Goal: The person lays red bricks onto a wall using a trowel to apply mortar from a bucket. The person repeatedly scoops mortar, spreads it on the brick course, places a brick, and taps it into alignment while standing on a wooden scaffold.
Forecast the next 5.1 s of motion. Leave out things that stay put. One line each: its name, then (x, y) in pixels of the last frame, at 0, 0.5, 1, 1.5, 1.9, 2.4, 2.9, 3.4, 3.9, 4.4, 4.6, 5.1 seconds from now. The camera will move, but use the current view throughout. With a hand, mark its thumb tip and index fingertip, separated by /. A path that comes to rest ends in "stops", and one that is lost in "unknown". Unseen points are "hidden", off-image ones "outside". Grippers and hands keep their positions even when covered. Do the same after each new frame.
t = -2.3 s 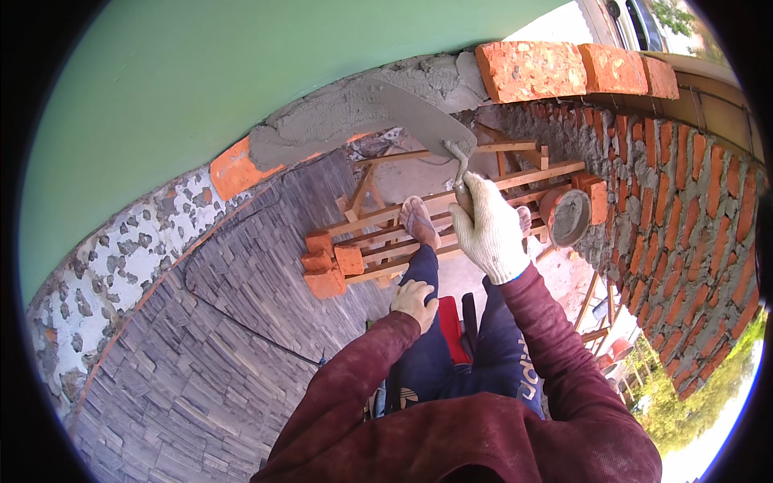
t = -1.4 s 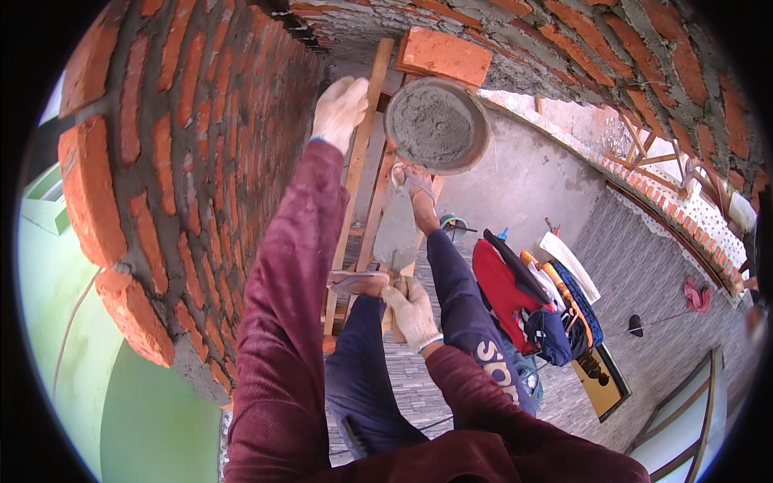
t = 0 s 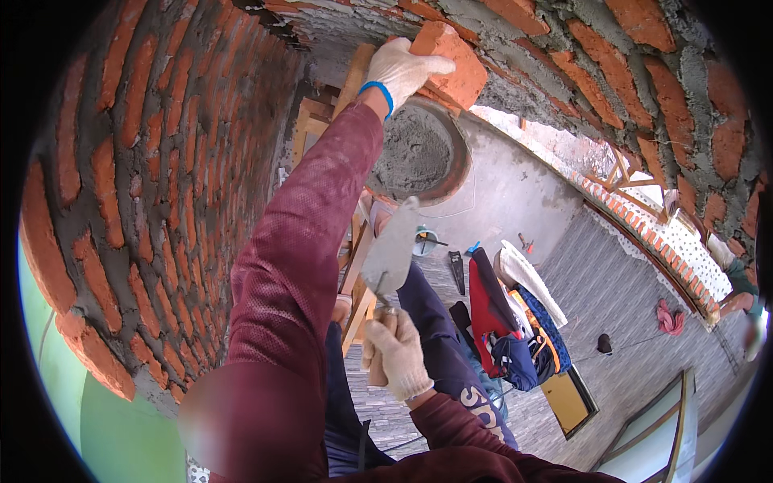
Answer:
steel trowel with wooden handle: (388, 263) (386, 237) (209, 439) (186, 427) (279, 404) (264, 392) (142, 410) (132, 386) (101, 387) (98, 353) (98, 378) (130, 385)
red clay brick: (449, 64) (274, 340) (259, 475) (194, 445) (155, 387) (153, 369) (154, 376) (153, 372) (150, 386) (154, 374) (151, 381) (150, 384)
left hand: (444, 62)/(427, 56) (242, 381)/(238, 331) outside/(212, 458) (221, 448)/(173, 441) (174, 393)/(135, 383) (175, 379)/(134, 365) (174, 378)/(147, 379) (173, 376)/(149, 377) (168, 373)/(135, 375) (170, 353)/(132, 355) (176, 372)/(140, 379) (186, 385)/(157, 384)
right hand: (373, 318)/(377, 317) (368, 336)/(378, 308) (283, 481)/(264, 438) (251, 458)/(256, 446) (327, 445)/(343, 436) (329, 451)/(330, 430) (196, 448)/(160, 436) (162, 399)/(141, 392) (130, 411)/(112, 403) (114, 365)/(105, 365) (122, 398)/(107, 388) (146, 393)/(131, 382)

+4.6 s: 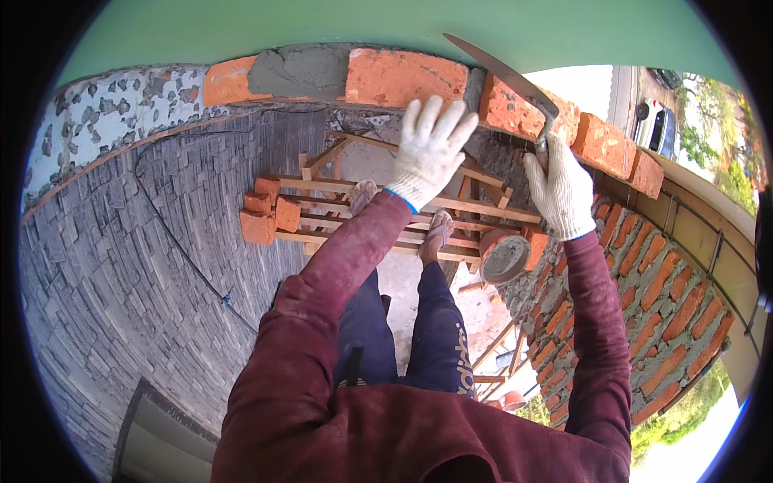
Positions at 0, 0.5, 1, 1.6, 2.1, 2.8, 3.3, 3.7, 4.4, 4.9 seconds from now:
steel trowel with wooden handle: (522, 87) (437, 64) (543, 177) (495, 303) (531, 263) (476, 270) (473, 253) (472, 262) (440, 201) (274, 67)
round mortar bucket: (505, 257) (505, 257) (505, 257) (505, 257) (506, 255) (491, 264) (489, 247) (485, 239) stops
left hand: (456, 154)/(469, 114) (384, 125)/(413, 96) (368, 171)/(377, 142) (422, 274)/(416, 259) (489, 243)/(480, 230) (479, 250)/(468, 250) (467, 208)/(458, 221) (472, 197)/(456, 207) (387, 301)/(373, 283) (376, 286)/(366, 276)
right hand: (531, 153)/(540, 135) (458, 116)/(467, 94) (513, 244)/(530, 225) (479, 325)/(483, 326) (528, 289)/(532, 283) (467, 283)/(466, 282) (454, 275)/(456, 270) (459, 291)/(460, 285) (463, 268)/(461, 255) (303, 108)/(307, 85)

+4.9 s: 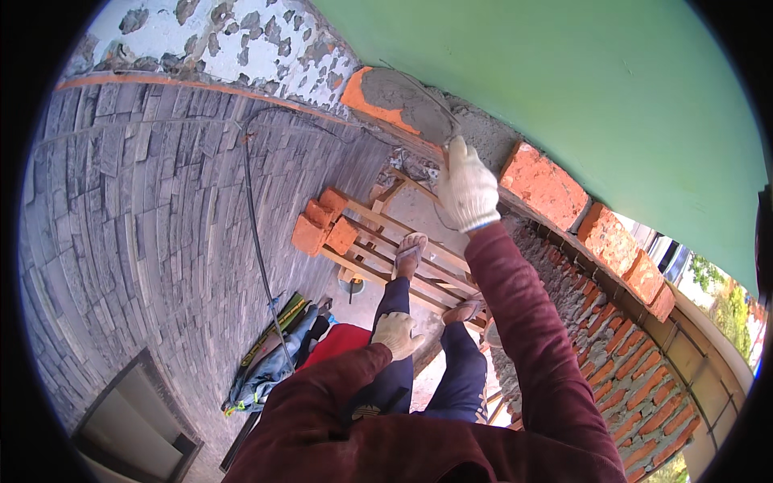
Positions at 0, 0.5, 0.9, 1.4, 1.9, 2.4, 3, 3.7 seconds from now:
steel trowel with wooden handle: (441, 111) (502, 287) (523, 336) (493, 322) (486, 321) (491, 326) (510, 331) (420, 71)
left hand: (421, 337)/(411, 325) (399, 331)/(394, 320) (381, 332)/(382, 320) (380, 335)/(384, 323) (387, 336)/(392, 326) (387, 337)/(392, 328) (404, 342)/(401, 331) (429, 340)/(425, 330)
right hand: (452, 165)/(463, 146) (488, 332)/(498, 323) (515, 360)/(518, 357) (482, 336)/(481, 335) (477, 331)/(476, 329) (478, 341)/(478, 341) (501, 368)/(505, 364) (432, 138)/(445, 124)

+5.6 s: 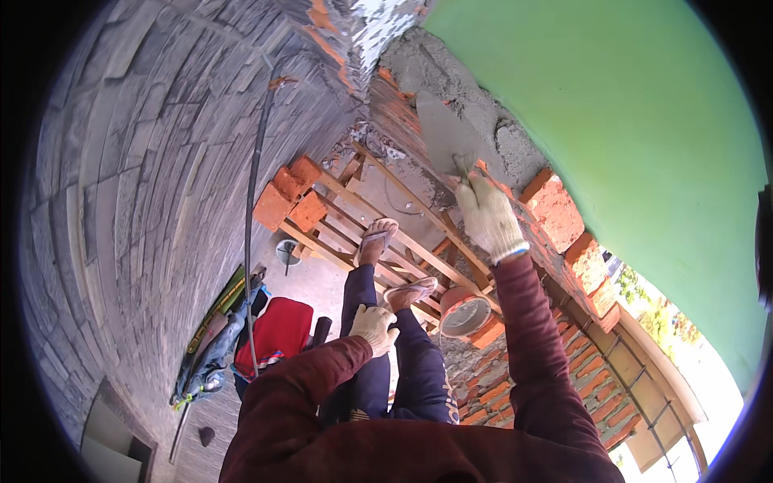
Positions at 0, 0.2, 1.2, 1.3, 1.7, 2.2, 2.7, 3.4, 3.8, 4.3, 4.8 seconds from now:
steel trowel with wooden handle: (451, 142) (474, 137) (454, 319) (450, 318) (441, 309) (446, 318) (490, 323) (517, 129) (478, 154) (411, 104) (405, 125)
left hand: (397, 331)/(393, 322) (391, 330)/(387, 319) (354, 322)/(360, 312) (354, 322)/(360, 312) (359, 321)/(365, 311) (364, 320)/(370, 311) (374, 326)/(373, 315) (393, 331)/(389, 319) stops
right hand: (468, 181)/(469, 181) (478, 192)/(475, 188) (443, 332)/(441, 331) (438, 330)/(437, 330) (432, 321)/(431, 320) (431, 340)/(434, 339) (481, 359)/(481, 354) (503, 191)/(516, 174) (478, 205)/(480, 200) (407, 141)/(382, 148) (394, 178)/(408, 167)

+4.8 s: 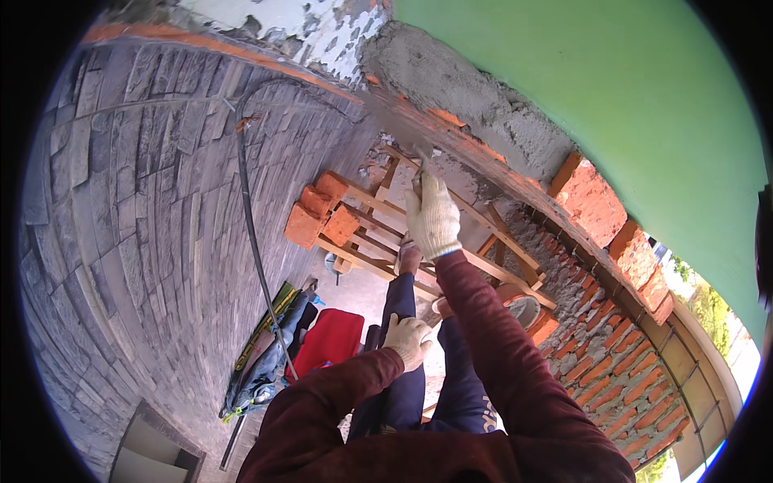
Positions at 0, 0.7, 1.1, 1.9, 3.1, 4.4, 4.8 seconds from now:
steel trowel with wooden handle: (408, 133) (485, 182) (513, 305) (543, 326) (548, 345) (599, 319) (534, 350)
red clay brick: (542, 327) (542, 327) (542, 327) (542, 325) (547, 343) (478, 187) (485, 112)
left hand: (429, 342)/(428, 332) (415, 348)/(416, 336) (406, 343)/(406, 332) (484, 313)/(479, 303) (536, 366)/(535, 312) (479, 210)/(470, 198) (493, 120)/(485, 117)
right hand: (408, 191)/(421, 176) (483, 234)/(492, 219) (492, 339)/(503, 330) (524, 337)/(535, 338) (513, 372)/(517, 353) (535, 356)/(538, 348) (495, 390)/(497, 383)

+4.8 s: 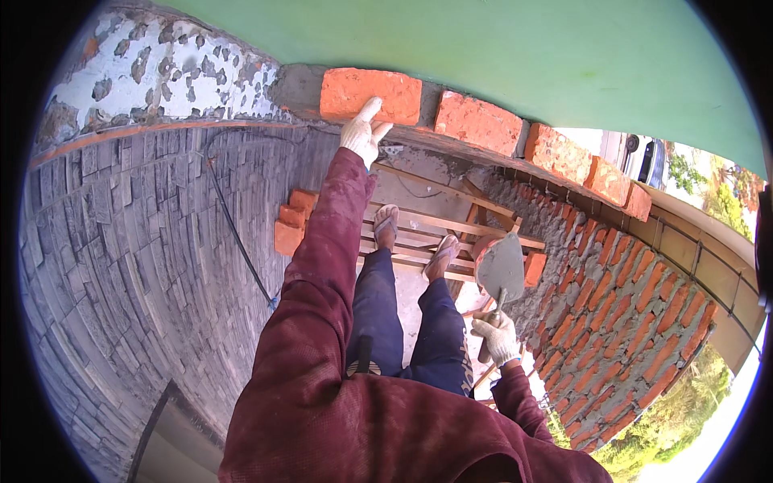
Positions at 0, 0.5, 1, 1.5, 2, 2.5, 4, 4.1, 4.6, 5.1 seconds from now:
steel trowel with wooden handle: (501, 275) (477, 258) (437, 110) (393, 64) (404, 55) (393, 81) (400, 95) (394, 88) (416, 88) (422, 250)
left hand: (374, 100)/(375, 100) (380, 103)/(380, 111) (387, 106)/(381, 115) (389, 102)/(386, 120) (378, 106)/(374, 123) (375, 106)/(374, 117) (387, 108)/(382, 121) (385, 107)/(380, 119) (400, 148)/(397, 150) (332, 251)/(312, 252)
right hand: (476, 322)/(478, 317) (459, 307)/(469, 313) (459, 174)/(470, 143) (423, 114)/(427, 95) (429, 109)/(427, 91) (422, 120)/(431, 113) (420, 138)/(428, 125) (416, 131)/(424, 115) (432, 157)/(439, 153) (420, 283)/(424, 282)

